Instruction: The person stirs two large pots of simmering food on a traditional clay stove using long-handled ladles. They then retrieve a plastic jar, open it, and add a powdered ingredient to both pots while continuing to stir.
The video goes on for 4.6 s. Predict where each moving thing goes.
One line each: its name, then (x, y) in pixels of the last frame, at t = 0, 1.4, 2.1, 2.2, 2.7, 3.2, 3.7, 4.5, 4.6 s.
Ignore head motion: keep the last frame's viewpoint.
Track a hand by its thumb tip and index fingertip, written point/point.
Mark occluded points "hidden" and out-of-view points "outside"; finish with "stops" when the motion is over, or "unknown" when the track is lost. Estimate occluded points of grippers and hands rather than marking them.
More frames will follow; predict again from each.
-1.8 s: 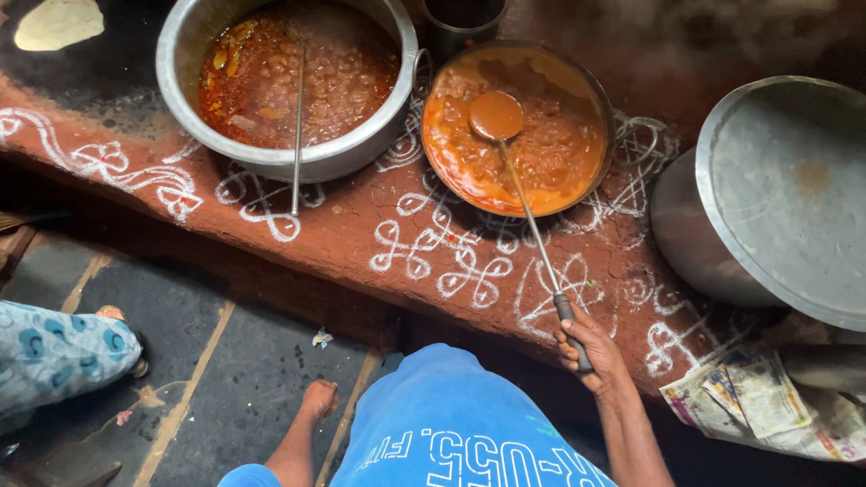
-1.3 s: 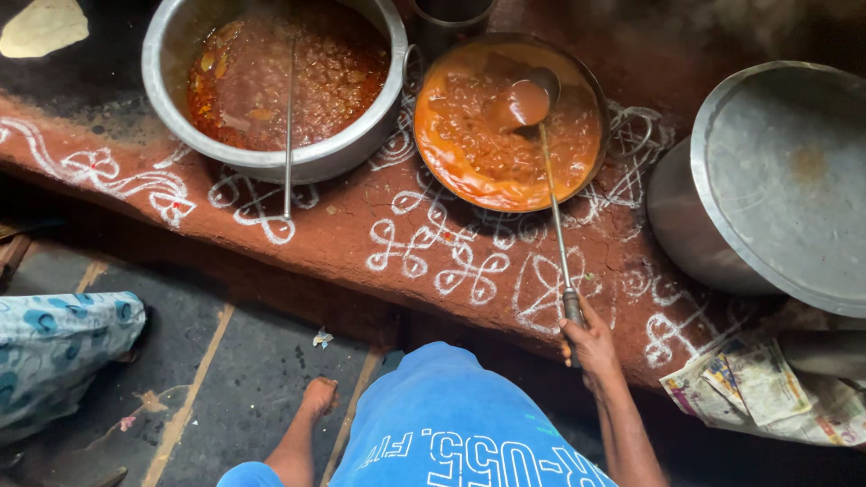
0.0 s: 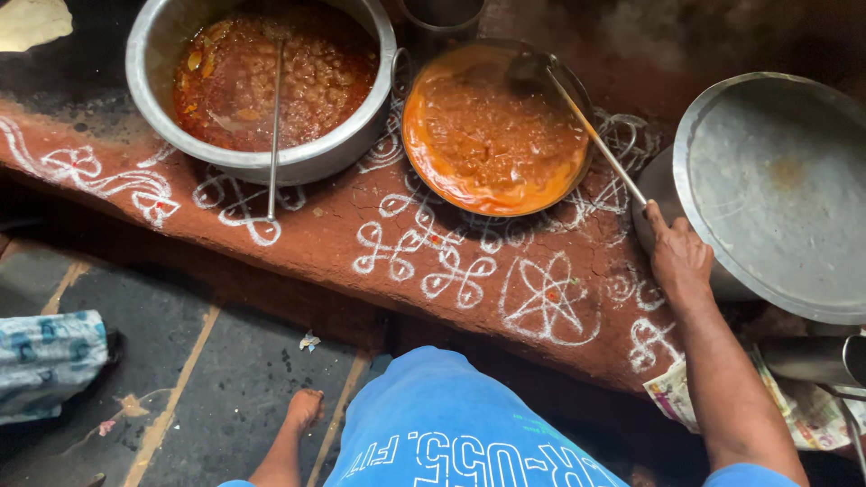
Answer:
long steel ladle with black grip: (605, 152) (600, 259) (537, 300) (528, 291) (531, 244) (574, 194) (529, 180) (487, 153) (486, 151)
left hand: (331, 378)/(334, 394) (320, 407)/(321, 424) (301, 427)/(304, 434) (300, 427)/(303, 437) (289, 437)/(293, 440) (302, 430)/(305, 435) (310, 420)/(314, 432) (291, 463)/(297, 466) (291, 460)/(298, 466)
right hand: (667, 235)/(649, 205) (611, 393)/(633, 360) (570, 393)/(563, 368) (574, 380)/(563, 359) (551, 335)/(547, 312) (556, 349)/(587, 311) (525, 305)/(547, 275) (493, 256)/(506, 222) (493, 260)/(504, 227)

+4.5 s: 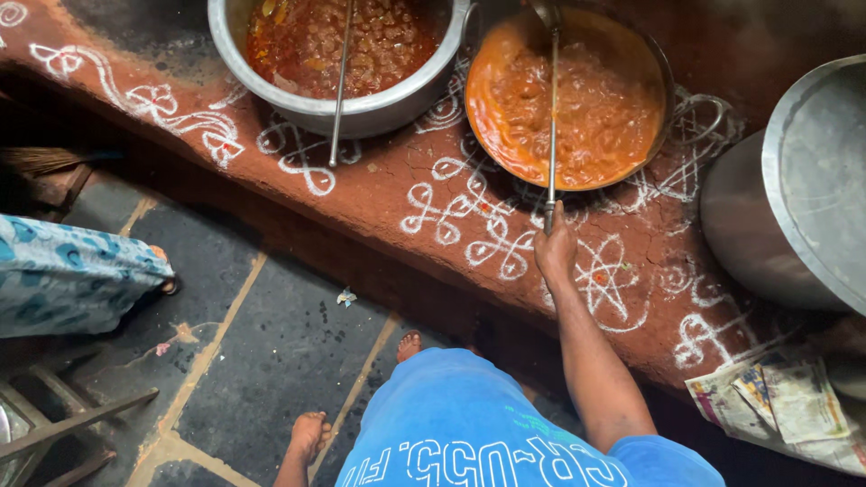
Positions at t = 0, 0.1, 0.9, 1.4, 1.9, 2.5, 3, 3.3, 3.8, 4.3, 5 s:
long steel ladle with black grip: (553, 124) (551, 123) (529, 160) (527, 183) (541, 197) (642, 188) (649, 164) (640, 169) (611, 206) (568, 208) (546, 175)
left hand: (329, 400)/(333, 404) (329, 398)/(334, 404) (331, 389)/(335, 395) (336, 379)/(340, 387) (338, 373)/(342, 381) (344, 368)/(347, 378) (351, 365)/(354, 371) (350, 376)/(353, 384) (350, 381)/(353, 389) (341, 381)/(345, 387) (328, 382)/(332, 392)
right hand: (544, 231)/(563, 198) (544, 235)/(560, 203) (531, 269)/(544, 235) (534, 289)/(548, 262) (574, 318)/(571, 283) (678, 322)/(684, 281) (636, 267)/(649, 235) (632, 268)/(647, 242) (612, 279)/(629, 256) (579, 271)/(584, 255) (570, 238)/(560, 231)

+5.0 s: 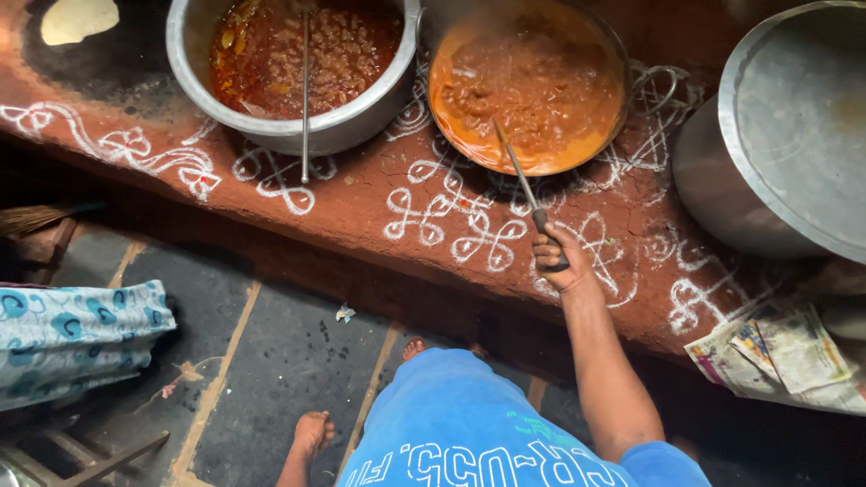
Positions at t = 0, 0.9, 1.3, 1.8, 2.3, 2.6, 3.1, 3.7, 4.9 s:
long steel ladle with black grip: (516, 165) (555, 176) (598, 133) (587, 137) (568, 186) (576, 203) (589, 208) (580, 198) (582, 182)
left hand: (333, 399)/(338, 409) (577, 232)/(584, 254) (605, 239)/(619, 261) (611, 267)/(612, 288) (609, 279)/(611, 305) (624, 288)/(632, 318) (639, 274)/(659, 315) (624, 256)/(649, 285) (606, 229)/(620, 249)
right hand: (547, 223)/(538, 218) (573, 266)/(576, 232) (597, 282)/(618, 239) (597, 299)/(616, 264) (602, 317)/(615, 279) (620, 325)/(631, 286) (642, 320)/(649, 277) (627, 296)/(629, 252) (602, 265)/(604, 242)

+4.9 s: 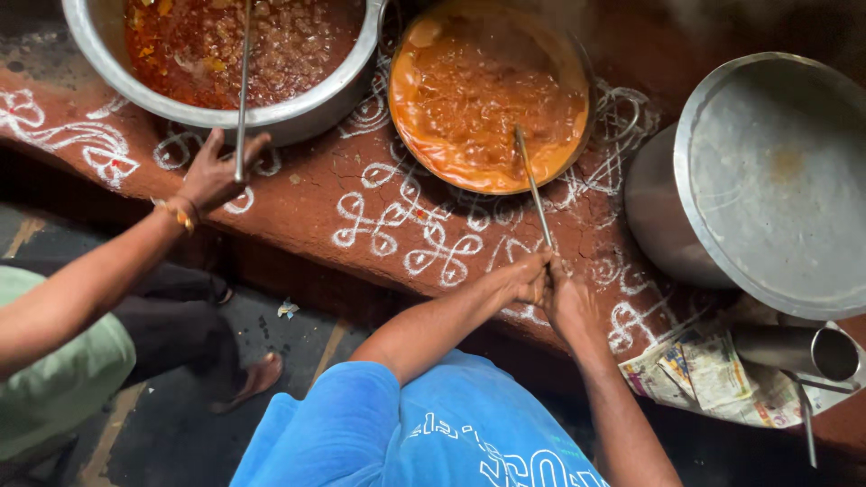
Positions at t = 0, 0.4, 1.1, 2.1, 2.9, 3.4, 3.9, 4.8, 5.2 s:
long steel ladle with black grip: (536, 198) (527, 209) (504, 180) (526, 208) (488, 187) (508, 170) (528, 196) (588, 147) (528, 175)
left hand: (555, 244)/(566, 265) (549, 267)/(568, 295) (528, 237)/(541, 259) (548, 252)/(551, 276) (508, 223)/(510, 241) (532, 240)/(533, 257) (549, 269)/(548, 286) (362, 324)/(347, 349) (343, 329)/(340, 360)
right hand: (549, 285)/(552, 262) (546, 317)/(552, 277) (526, 284)/(528, 246) (531, 291)/(544, 267) (513, 238)/(503, 239) (530, 264)/(527, 257) (545, 302)/(540, 279) (550, 319)/(580, 279) (537, 322)/(556, 289)

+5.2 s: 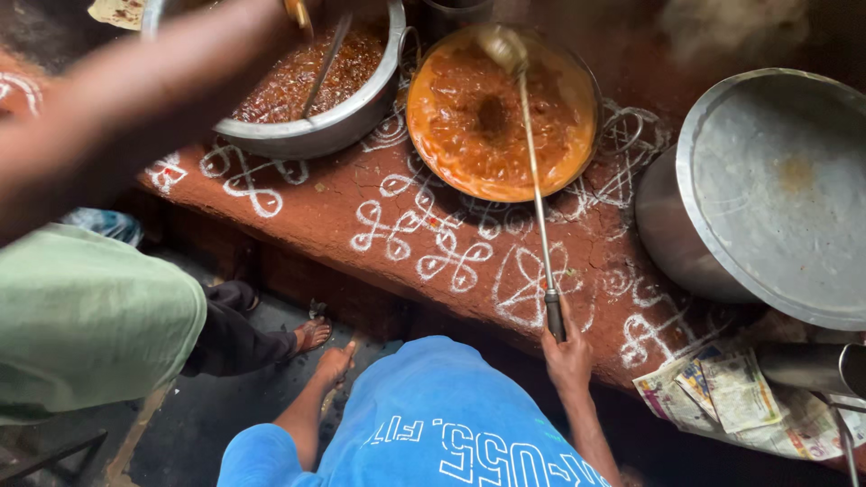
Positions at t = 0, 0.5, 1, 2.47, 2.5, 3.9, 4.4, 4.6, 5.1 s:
long steel ladle with black grip: (536, 187) (538, 202) (534, 203) (531, 157) (531, 155) (561, 175) (550, 186) (564, 164) (547, 162)
left hand: (358, 335)/(354, 365) (355, 335)/(355, 364) (358, 327)/(356, 356) (509, 311)/(513, 315) (517, 312)/(522, 318) (532, 339)/(539, 343) (422, 335)/(414, 331) (380, 347)/(366, 361) (383, 354)/(385, 370)
right hand: (546, 330)/(565, 297) (557, 340)/(573, 307) (540, 345)/(549, 333) (504, 318)/(503, 317) (504, 318)/(501, 315) (517, 345)/(522, 332) (524, 343)/(530, 338) (540, 328)/(547, 317) (544, 269)/(545, 267)

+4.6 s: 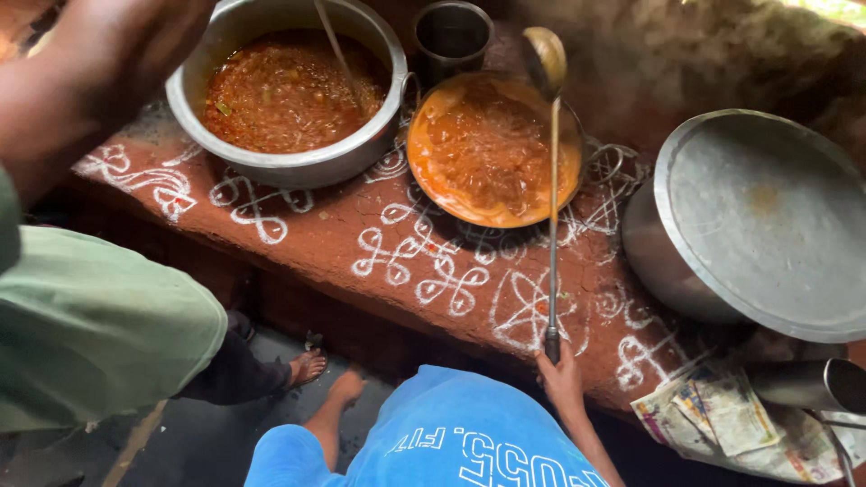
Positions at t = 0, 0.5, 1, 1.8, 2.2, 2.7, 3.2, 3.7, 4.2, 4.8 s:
long steel ladle with black grip: (553, 196) (538, 193) (477, 82) (482, 78) (518, 92) (555, 195) (584, 189) (542, 207) (544, 219) (556, 210)
left hand: (379, 377)/(364, 392) (383, 384)/(384, 400) (356, 368)/(362, 377) (351, 382)/(356, 389) (353, 380)/(356, 387) (370, 388)/(372, 395) (386, 405)/(388, 413) (386, 425)/(388, 436) (389, 415)/(391, 424) (385, 408)/(387, 415)
right hand: (538, 352)/(544, 341) (540, 293)/(540, 292) (473, 139)/(480, 144) (508, 101)/(488, 107) (559, 144)/(535, 143) (594, 271)/(572, 267) (587, 315)/(584, 304) (562, 348)/(572, 333) (564, 362)/(575, 356) (569, 354)/(577, 344)

